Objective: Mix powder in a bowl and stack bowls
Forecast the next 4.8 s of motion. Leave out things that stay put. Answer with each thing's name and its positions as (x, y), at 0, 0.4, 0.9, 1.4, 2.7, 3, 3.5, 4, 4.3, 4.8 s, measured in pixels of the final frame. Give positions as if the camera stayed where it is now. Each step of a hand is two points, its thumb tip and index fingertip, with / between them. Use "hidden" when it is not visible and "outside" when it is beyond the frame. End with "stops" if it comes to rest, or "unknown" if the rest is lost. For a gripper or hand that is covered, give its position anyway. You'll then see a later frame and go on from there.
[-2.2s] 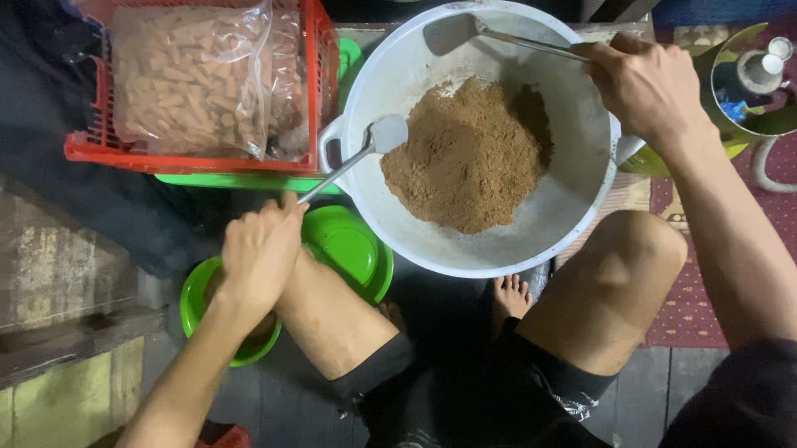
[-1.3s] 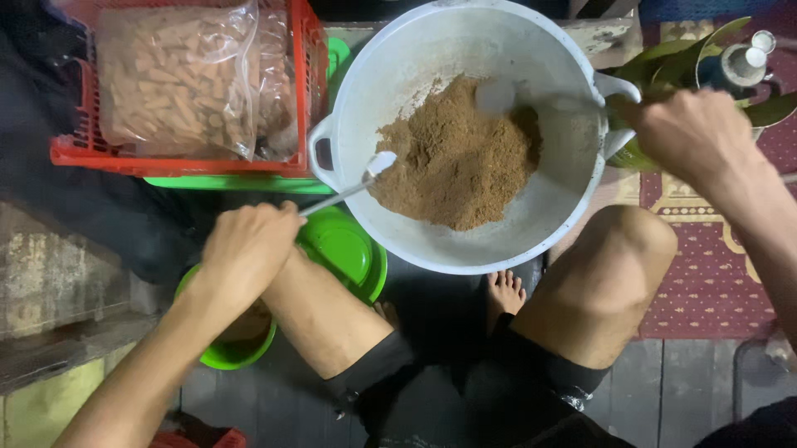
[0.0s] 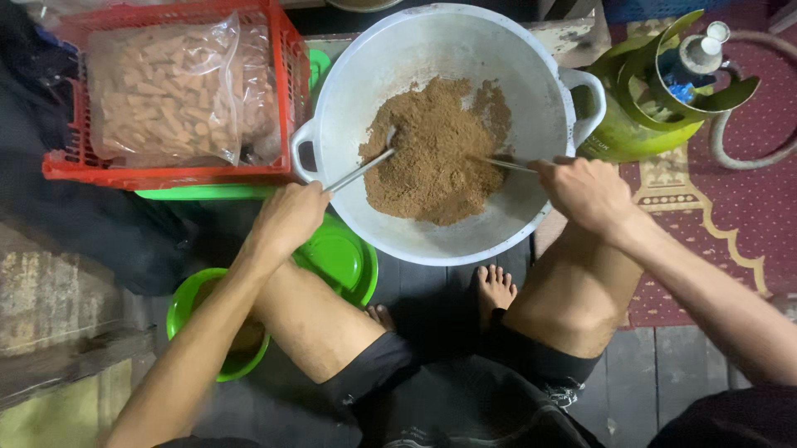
small metal spatula with solid blade: (364, 168) (352, 179) (342, 205) (380, 185) (381, 197) (401, 198) (376, 181) (398, 194) (379, 190) (397, 193)
slotted metal spatula: (508, 164) (521, 146) (540, 179) (512, 186) (495, 175) (494, 184) (500, 183) (517, 172) (527, 159) (514, 153)
left hand: (328, 195)/(313, 206) (309, 214)/(291, 217) (297, 211)/(289, 216) (345, 210)/(336, 223) (352, 247)/(350, 241) (359, 247)/(366, 248) (344, 242)/(345, 236) (361, 261)/(354, 262) (342, 251)/(336, 253) (353, 235)/(350, 241)
right hand: (554, 173)/(550, 165) (596, 178)/(561, 149) (572, 173)/(563, 176) (566, 207)/(555, 207) (533, 240)/(520, 205) (531, 249)/(521, 211) (547, 237)/(526, 204) (569, 227)/(549, 193) (583, 214)/(564, 177) (574, 200)/(549, 172)

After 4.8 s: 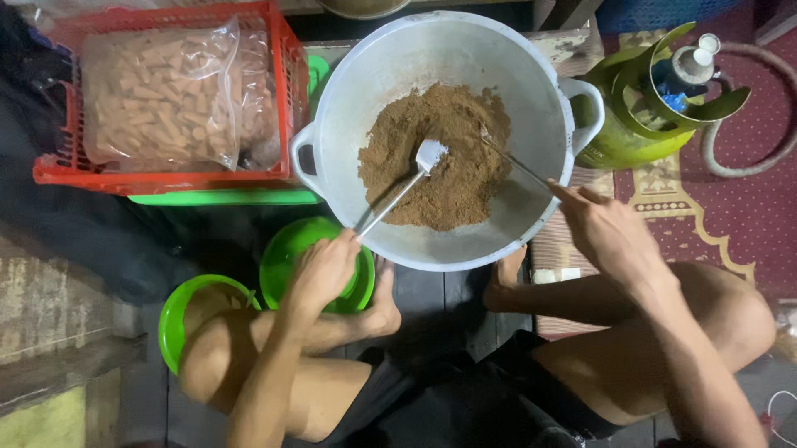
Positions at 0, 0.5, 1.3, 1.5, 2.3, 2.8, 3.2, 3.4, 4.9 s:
small metal spatula with solid blade: (398, 199) (364, 213) (349, 150) (349, 115) (374, 191) (375, 169) (351, 160) (354, 187) (395, 190)
slotted metal spatula: (516, 161) (522, 199) (533, 137) (508, 167) (514, 208) (523, 176) (504, 171) (543, 129) (518, 147)
left hand: (354, 241)/(351, 247) (329, 243)/(311, 259) (312, 182)/(293, 197) (311, 140)/(298, 155) (337, 207)/(318, 220) (338, 205)/(325, 214) (306, 216)/(285, 217) (306, 238)/(286, 241) (354, 222)/(339, 235)
right hand: (575, 207)/(550, 180) (593, 224)/(584, 229) (592, 175)/(576, 154) (571, 205)/(558, 189) (550, 212)/(531, 205) (591, 203)/(556, 177) (564, 202)/(558, 192) (620, 159)/(602, 152) (583, 178)/(557, 156)

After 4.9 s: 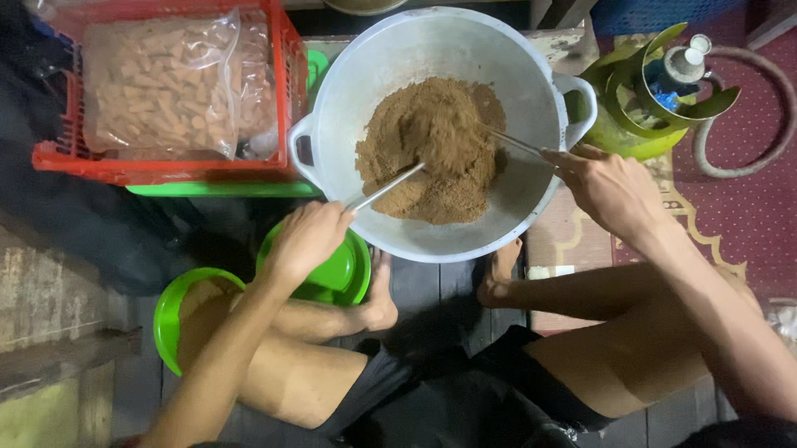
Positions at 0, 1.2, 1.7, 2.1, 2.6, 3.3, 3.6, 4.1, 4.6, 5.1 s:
small metal spatula with solid blade: (392, 183) (355, 192) (364, 207) (366, 199) (366, 211) (349, 202) (343, 161) (366, 128) (347, 125) (419, 170)
slotted metal spatula: (513, 142) (512, 185) (489, 171) (521, 129) (516, 178) (537, 142) (506, 99) (539, 104) (511, 107) (464, 168)
left hand: (352, 213)/(337, 226) (312, 204)/(301, 225) (330, 221)/(314, 240) (333, 222)/(310, 233) (329, 237)/(308, 245) (314, 221)/(289, 224) (296, 190)/(282, 200) (327, 151)/(325, 165) (304, 170)/(285, 163) (381, 221)/(372, 218)
right hand: (576, 173)/(551, 151) (563, 222)/(545, 208) (547, 209)/(525, 198) (566, 153)/(546, 131) (560, 196)/(545, 185) (603, 158)/(582, 136) (564, 111)/(542, 95) (622, 119)/(586, 101) (578, 141)/(557, 118) (526, 216)/(514, 198)

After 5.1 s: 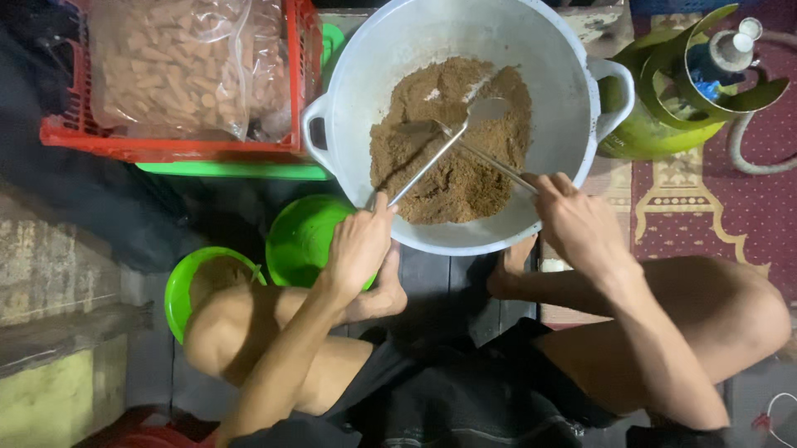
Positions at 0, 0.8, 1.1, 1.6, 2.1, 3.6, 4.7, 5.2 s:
small metal spatula with solid blade: (436, 158) (447, 143) (450, 139) (424, 134) (421, 149) (361, 35) stops
slotted metal spatula: (483, 157) (493, 159) (481, 158) (527, 92) (454, 133) (535, 26) (523, 25) (531, 8)
left hand: (395, 211)/(385, 207) (401, 204)/(394, 200) (404, 196)/(398, 201) (384, 194)/(375, 199) (389, 200)/(381, 205) (329, 93)/(322, 97) (331, 70)/(324, 88) (326, 70)/(315, 91)
right hand: (548, 210)/(535, 191) (544, 204)/(539, 195) (540, 209)/(536, 201) (572, 189)/(568, 152) (508, 207)/(492, 170) (580, 91)/(560, 41) (578, 74)/(552, 36) (573, 31)/(544, 16)

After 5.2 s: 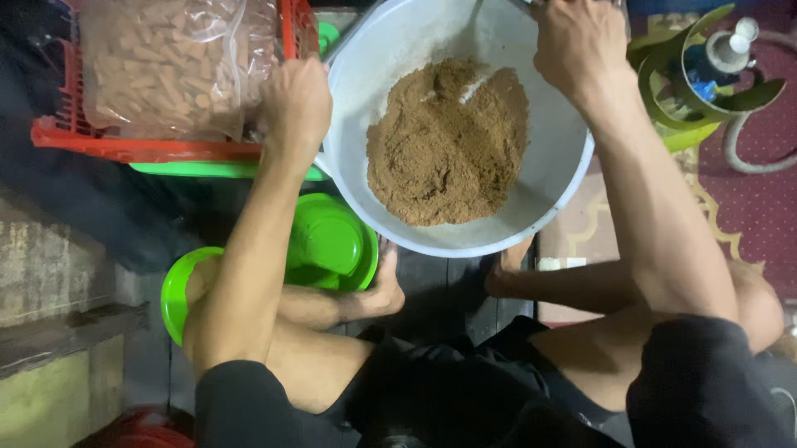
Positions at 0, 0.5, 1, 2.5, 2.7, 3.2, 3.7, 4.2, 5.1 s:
small metal spatula with solid blade: (352, 30) (340, 23) (341, 133) (394, 165) (379, 161) (346, 134) (363, 163) (341, 154) (371, 153)
slotted metal spatula: (529, 4) (541, 4) (592, 155) (532, 148) (571, 122) (548, 120) (516, 174) (569, 156) (526, 193)
left hand: (321, 64)/(309, 86) (317, 57)/(302, 62) (275, 186)/(254, 199) (342, 197)/(335, 204) (340, 204)/(323, 199) (290, 201)/(273, 201) (319, 197)/(311, 202) (285, 207)/(262, 214) (326, 188)/(303, 190)
right hand: (571, 28)/(542, 12) (588, 35)/outside (682, 167)/(655, 144) (606, 182)/(574, 150) (642, 156)/(626, 128) (612, 146)/(622, 143) (565, 186)/(555, 185) (655, 155)/(634, 154) (616, 222)/(609, 218)

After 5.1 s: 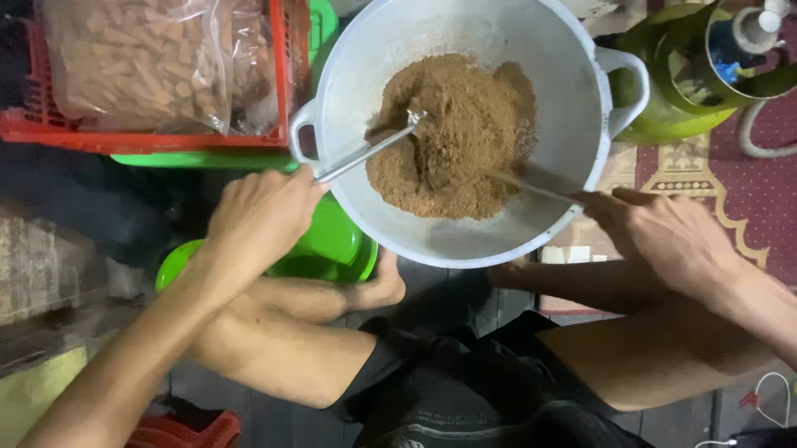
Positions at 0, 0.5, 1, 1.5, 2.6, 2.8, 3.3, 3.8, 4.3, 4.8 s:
small metal spatula with solid blade: (371, 149) (375, 158) (385, 150) (372, 142) (381, 173) (381, 179) (386, 182) (382, 162) (386, 218) (363, 165)
slotted metal spatula: (536, 188) (536, 154) (550, 150) (533, 165) (553, 142) (516, 163) (547, 182) (565, 167) (572, 156) (529, 117)
left hand: (323, 189)/(299, 190) (319, 199)/(314, 202) (333, 205)/(315, 213) (342, 214)/(342, 211) (347, 230)/(340, 235) (345, 244)/(338, 250) (348, 251)/(342, 258) (345, 234)/(334, 242) (349, 279)/(339, 282) (326, 239)/(315, 244)
right hand: (633, 220)/(625, 216) (601, 185)/(596, 170) (619, 198)/(601, 168) (598, 225)/(582, 191) (603, 209)/(587, 174) (581, 225)/(565, 188) (603, 252)/(592, 212) (617, 250)/(602, 213) (615, 227)/(603, 191) (589, 180)/(572, 147)

